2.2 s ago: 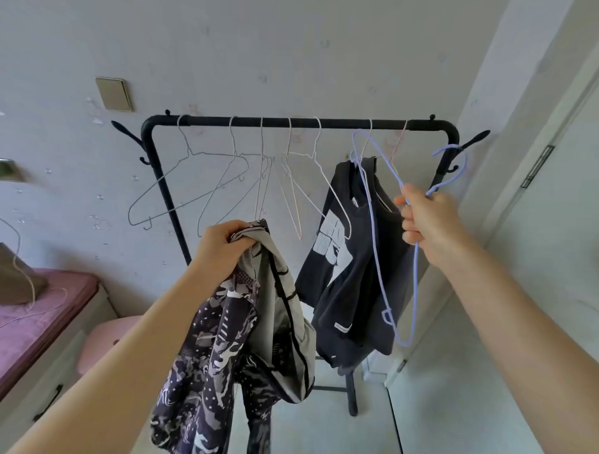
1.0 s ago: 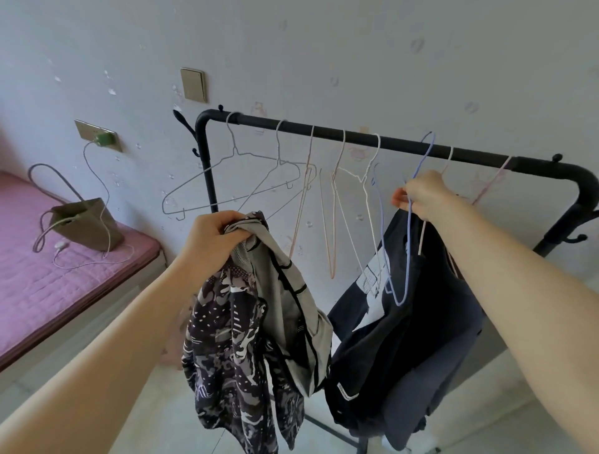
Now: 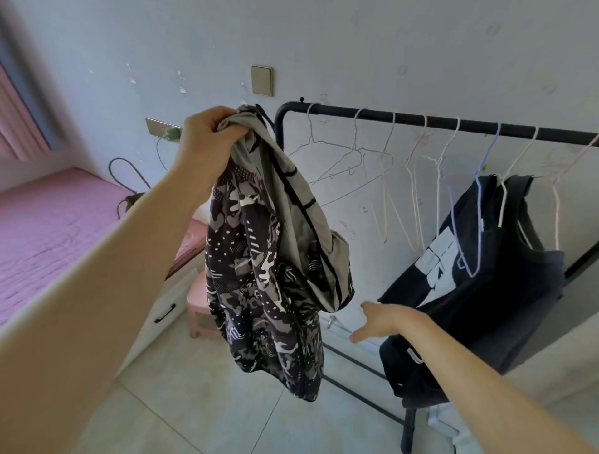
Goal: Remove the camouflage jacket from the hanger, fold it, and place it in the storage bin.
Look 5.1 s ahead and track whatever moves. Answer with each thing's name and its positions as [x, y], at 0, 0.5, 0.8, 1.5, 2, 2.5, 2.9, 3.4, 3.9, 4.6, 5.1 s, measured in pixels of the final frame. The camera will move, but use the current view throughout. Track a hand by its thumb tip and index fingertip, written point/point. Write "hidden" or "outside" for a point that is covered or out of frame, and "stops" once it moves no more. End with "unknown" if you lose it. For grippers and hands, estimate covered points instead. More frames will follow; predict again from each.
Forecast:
camouflage hooded jacket: [273, 255] [186, 277] [130, 327] outside hidden hidden hidden hidden hidden hidden hidden
left hand: [244, 126]/[253, 120] [95, 144]/[105, 139] outside unknown
right hand: [346, 336]/[364, 303] [236, 255]/[242, 244] [180, 234]/[171, 235] outside unknown

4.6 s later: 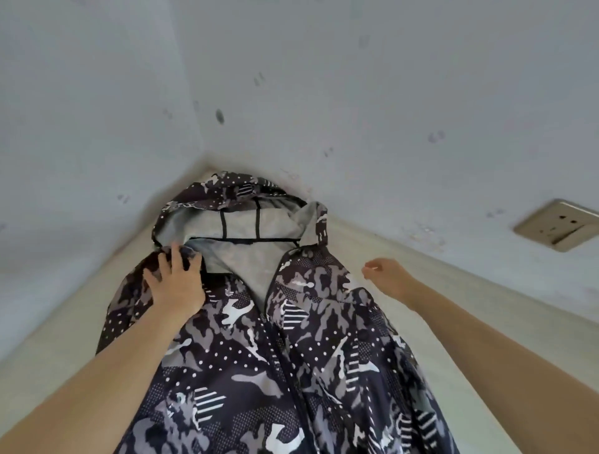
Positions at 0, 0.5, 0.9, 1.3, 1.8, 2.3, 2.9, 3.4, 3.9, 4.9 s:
camouflage hooded jacket: [267, 342] [264, 395] [272, 415] [285, 416] [281, 414] [291, 409] [384, 446] [352, 451] [293, 411] [290, 430]
left hand: [196, 284]/[196, 247] [352, 346]/[338, 307] [359, 404]/[339, 349] [350, 408]/[337, 350] [349, 419]/[343, 354] [354, 413]/[353, 347] [419, 413]/[412, 361] [429, 428]/[426, 366] [426, 427]/[390, 388] [397, 426]/[396, 423]
right hand: [362, 267]/[365, 267] [437, 368]/[430, 380] [426, 437]/[416, 432] [451, 412]/[428, 416] [479, 365]/[477, 347] [544, 362]/[523, 339] [597, 361]/outside outside/[593, 357] [417, 317]/[420, 312] [388, 283]/[390, 286]

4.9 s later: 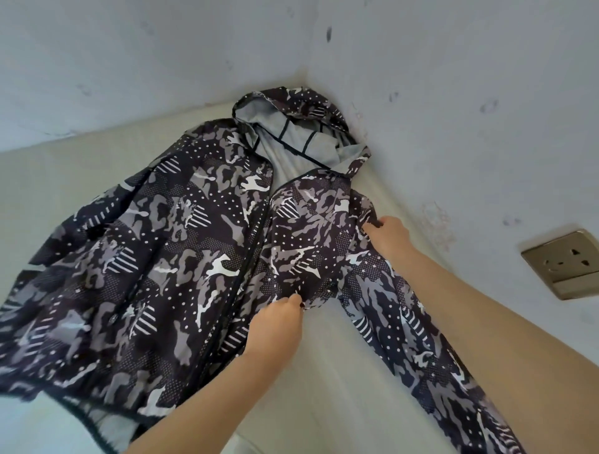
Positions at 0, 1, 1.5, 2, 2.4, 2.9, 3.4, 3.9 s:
camouflage hooded jacket: [229, 262] [204, 236] [192, 255] [188, 265] [172, 253] [166, 252] [170, 249] [191, 245]
left hand: [292, 302]/[294, 304] [219, 252]/[206, 268] [223, 324]/[202, 279] [184, 378]/[173, 375] [97, 345]/[113, 334] [107, 365]/[103, 364] [133, 312]/[136, 293] [256, 265]/[247, 268]
right hand: [366, 223]/[369, 230] [274, 182]/[282, 177] [262, 222]/[246, 186] [227, 280]/[221, 280] [209, 251]/[203, 251] [202, 245]/[202, 243] [243, 213]/[223, 216] [298, 229]/[318, 225]

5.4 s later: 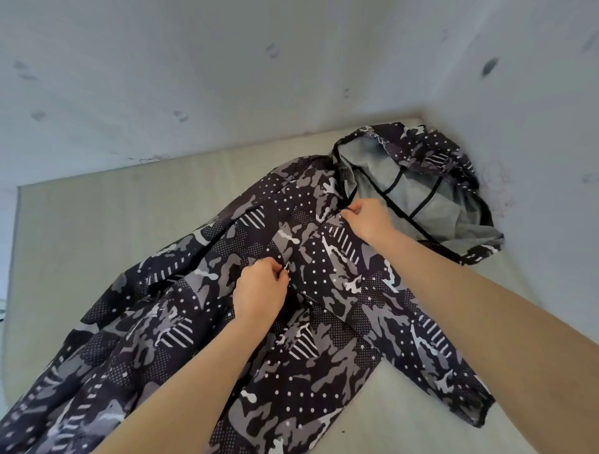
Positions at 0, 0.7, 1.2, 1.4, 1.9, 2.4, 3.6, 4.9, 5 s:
camouflage hooded jacket: [267, 304] [272, 308] [275, 312] [275, 326] [268, 315] [267, 310] [264, 285] [287, 296] [285, 299]
left hand: [283, 266]/[281, 266] [386, 363]/[385, 316] [395, 367]/[399, 363] [401, 351]/[400, 353] [340, 305]/[345, 308] [339, 315]/[339, 326] [204, 220]/[189, 213] [229, 302]/[231, 281] [219, 318]/[222, 302]
right hand: [346, 209]/[352, 217] [449, 268]/[441, 266] [459, 315]/[462, 296] [464, 310]/[445, 284] [375, 230]/[365, 221] [341, 283]/[332, 246] [265, 170]/[265, 158] [362, 224]/[354, 209] [366, 231]/[351, 214]

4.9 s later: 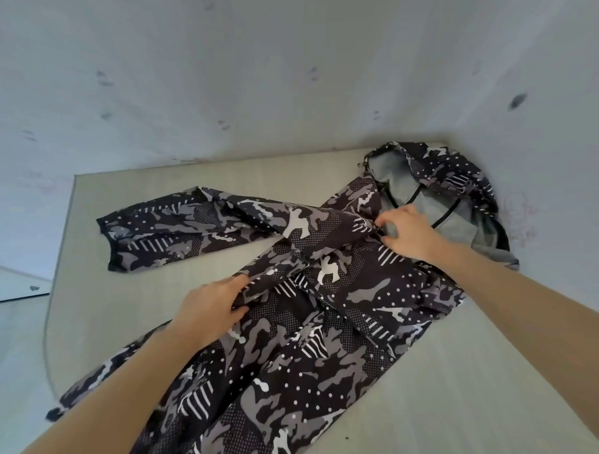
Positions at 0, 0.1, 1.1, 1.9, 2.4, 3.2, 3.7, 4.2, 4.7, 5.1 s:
camouflage hooded jacket: [304, 300] [301, 302] [296, 313] [312, 308] [311, 304] [314, 318] [329, 312] [334, 306] [325, 303] [327, 298]
left hand: [250, 299]/[254, 280] [240, 313]/[244, 298] [198, 396]/[229, 357] [256, 252]/[259, 253] [274, 225]/[269, 221] [356, 309]/[357, 316] [329, 284]/[321, 291] [345, 223]/[345, 217] [304, 232]/[311, 234] [327, 242]/[332, 212]
right hand: [382, 239]/[375, 224] [385, 246]/[371, 228] [320, 279]/[306, 274] [319, 200]/[319, 207] [288, 194]/[309, 219] [423, 278]/[426, 275] [420, 282]/[418, 260] [404, 248]/[401, 255] [353, 308]/[346, 274] [387, 267]/[376, 257]

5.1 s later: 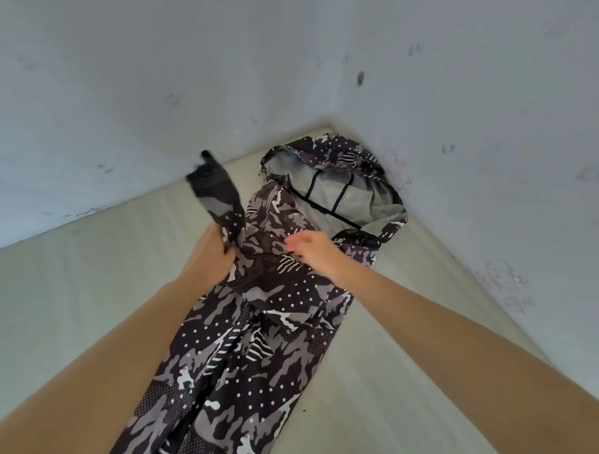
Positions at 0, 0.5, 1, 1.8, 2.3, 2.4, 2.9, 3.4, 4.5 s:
camouflage hooded jacket: [267, 295] [265, 296] [264, 293] [288, 304] [288, 304] [288, 304] [285, 308] [291, 318] [303, 283]
left hand: [233, 244]/[230, 216] [239, 275]/[279, 245] [267, 274]/[270, 249] [289, 278]/[283, 241] [220, 385]/[238, 351] [199, 422]/[220, 385] [171, 436]/[219, 431] outside/[215, 442] [190, 391]/[193, 385]
right hand: [292, 248]/[283, 242] [312, 254]/[314, 252] [301, 290]/[304, 277] [345, 290]/[314, 267] [344, 429]/[301, 395] outside/[289, 438] outside/[282, 453] outside [331, 408]/[329, 387]

